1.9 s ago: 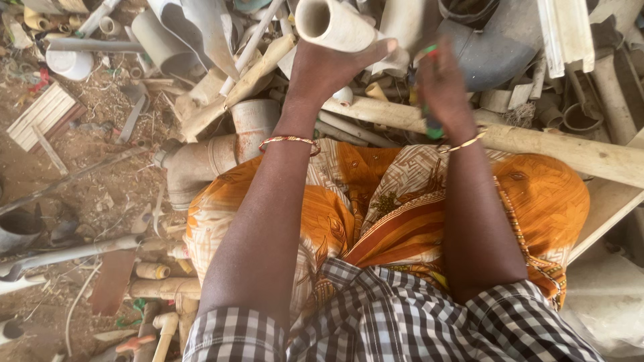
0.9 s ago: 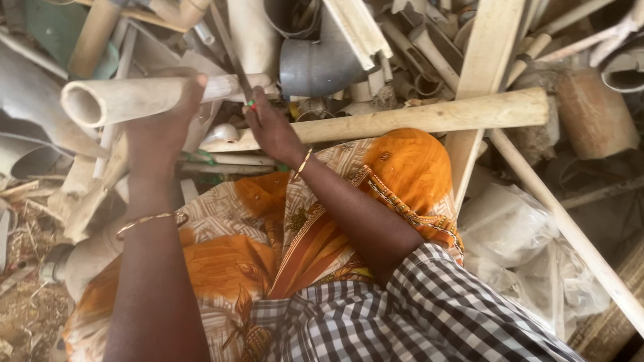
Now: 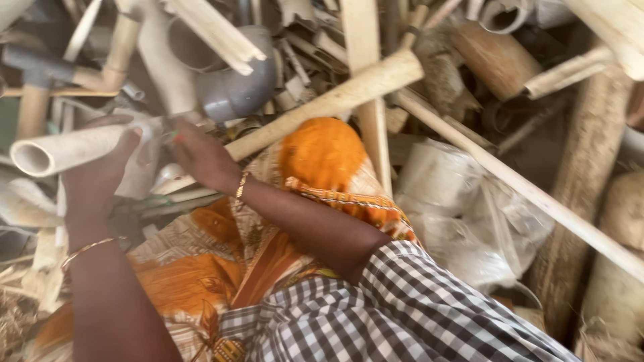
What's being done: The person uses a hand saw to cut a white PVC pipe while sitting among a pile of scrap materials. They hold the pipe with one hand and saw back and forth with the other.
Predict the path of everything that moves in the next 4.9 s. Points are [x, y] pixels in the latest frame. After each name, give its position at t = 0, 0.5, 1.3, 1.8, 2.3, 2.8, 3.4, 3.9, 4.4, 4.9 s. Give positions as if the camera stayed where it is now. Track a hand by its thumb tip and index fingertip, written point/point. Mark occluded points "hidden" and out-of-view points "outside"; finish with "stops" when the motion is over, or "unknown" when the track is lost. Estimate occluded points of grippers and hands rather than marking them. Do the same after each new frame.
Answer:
white PVC pipe: [86, 146] [133, 151] [132, 166] [112, 152] [123, 159] [126, 162] [108, 158] [125, 141] outside outside
saw blade with red and green handle: [161, 113] [151, 108] [143, 121] [138, 115] [110, 113] [122, 121] [116, 116] [130, 118] [16, 182] outside
cream pipe fitting: hidden [402, 122] [402, 122] [402, 122] hidden hidden hidden hidden [284, 77] [178, 153]
left hand: [137, 136]/[121, 122] [174, 155]/[170, 143] [177, 160]/[166, 130] [162, 146]/[147, 118] [167, 150]/[155, 126] [170, 156]/[155, 130] [156, 148]/[142, 124] [159, 136]/[139, 132] [16, 177]/outside outside
right hand: [171, 144]/[173, 130] [186, 148]/[182, 123] [199, 153]/[201, 123] [306, 160]/[292, 153] [317, 152]/[312, 147] [330, 116]/[329, 110] [345, 137]/[331, 126] [332, 128]/[303, 119] [293, 45]/[265, 14] [176, 135]/[156, 130]

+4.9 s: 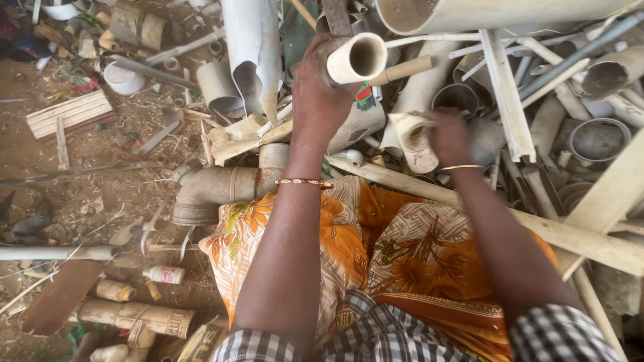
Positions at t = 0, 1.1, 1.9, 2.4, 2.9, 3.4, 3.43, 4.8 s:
white PVC pipe: [352, 60] [399, 89] [405, 84] [391, 82] [376, 81] [383, 70] [385, 71] [373, 84]
saw blade with red and green handle: [342, 30] [432, 103] [426, 110] [418, 116] [410, 116] [408, 111] [411, 112] [396, 115]
left hand: [365, 74]/[352, 43] [434, 107]/[422, 97] [441, 91]/[432, 98] [433, 90]/[425, 97] [413, 97]/[409, 99] [418, 89]/[411, 85] [423, 89]/[416, 85] [405, 97]/[397, 101]
right hand: [428, 128]/[421, 114] [429, 146]/[431, 142] [411, 151]/[415, 144] [407, 152]/[411, 146] [401, 152]/[405, 146] [398, 152]/[402, 146] [401, 149]/[405, 144] [384, 151]/[387, 146]

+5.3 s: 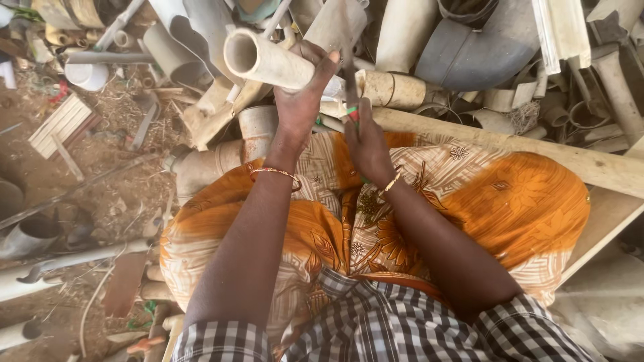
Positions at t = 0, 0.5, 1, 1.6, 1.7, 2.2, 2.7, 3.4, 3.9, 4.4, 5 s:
white PVC pipe: [280, 66] [271, 58] [281, 67] [278, 63] [277, 61] [284, 61] [277, 62] [276, 53] [275, 68] [272, 64] [267, 63]
saw blade with red and green handle: [349, 72] [346, 74] [341, 79] [345, 72] [344, 72] [346, 71] [339, 69] [344, 65] [338, 69] [336, 67] [331, 69]
left hand: [336, 60]/[326, 59] [332, 63]/[323, 65] [337, 63]/[326, 70] [335, 64]/[323, 73] [334, 65]/[324, 72] [336, 55]/[325, 68] [326, 55]/[314, 48] [301, 44]/[282, 32] [320, 91]/[306, 60] [317, 92]/[302, 73] [314, 88]/[301, 72]
right hand: [344, 117]/[354, 102] [341, 113]/[348, 103] [342, 117]/[347, 107] [343, 115]/[348, 104] [343, 116]/[348, 104] [342, 119]/[348, 109] [339, 119]/[344, 112] [342, 117]/[350, 103] [339, 121]/[347, 105] [339, 120]/[344, 113] [338, 116]/[344, 103]

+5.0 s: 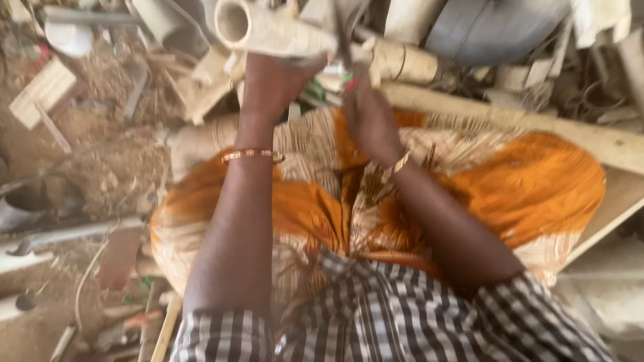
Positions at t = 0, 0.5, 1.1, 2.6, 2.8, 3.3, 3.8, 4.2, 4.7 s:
white PVC pipe: [277, 34] [287, 44] [291, 38] [282, 50] [286, 49] [277, 48] [283, 53] [280, 51] [279, 46]
saw blade with red and green handle: [342, 45] [352, 52] [350, 51] [339, 47] [362, 45] [341, 48] [358, 48] [353, 50] [348, 45]

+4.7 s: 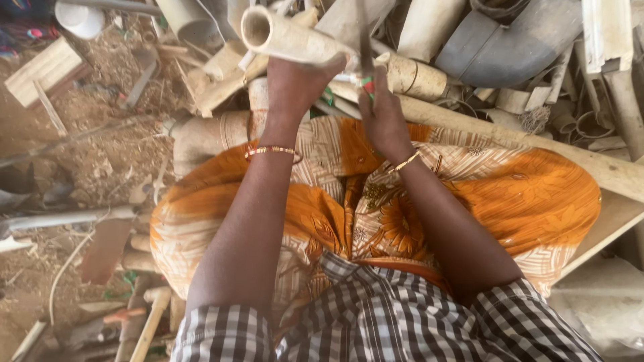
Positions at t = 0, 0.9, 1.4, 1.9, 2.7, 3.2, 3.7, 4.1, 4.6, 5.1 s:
white PVC pipe: [299, 42] [296, 48] [304, 49] [304, 46] [301, 42] [308, 50] [309, 47] [310, 48] [300, 29] [308, 44]
saw blade with red and green handle: [365, 48] [354, 56] [372, 54] [363, 54] [357, 53] [376, 57] [375, 55] stops
left hand: [343, 65]/[326, 52] [343, 65]/[324, 51] [343, 65]/[330, 50] [344, 68]/[325, 48] [346, 66]/[328, 49] [346, 71]/[332, 45] [344, 73]/[331, 49] [350, 69]/[329, 46] [357, 45]/[328, 35] [354, 55]/[336, 41]

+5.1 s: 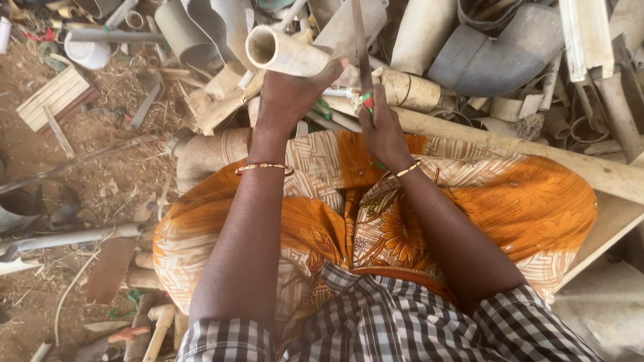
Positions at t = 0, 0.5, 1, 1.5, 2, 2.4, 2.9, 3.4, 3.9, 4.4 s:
saw blade with red and green handle: [363, 60] [362, 58] [360, 58] [364, 58] [354, 60] [352, 59] [365, 62] [357, 64] [348, 70] [365, 66]
left hand: [344, 65]/[326, 52] [340, 72]/[328, 55] [339, 73]/[327, 56] [338, 77]/[326, 60] [338, 71]/[326, 54] [335, 62]/[324, 59] [337, 60]/[320, 58] [339, 60]/[318, 64] [345, 59]/[328, 64] [334, 64]/[323, 60]
right hand: [358, 106]/[369, 88] [357, 106]/[365, 93] [360, 106]/[369, 87] [359, 105]/[369, 89] [353, 110]/[361, 98] [353, 112]/[361, 99] [359, 105]/[366, 94] [353, 113]/[360, 102] [349, 118]/[360, 98] [357, 109]/[365, 97]

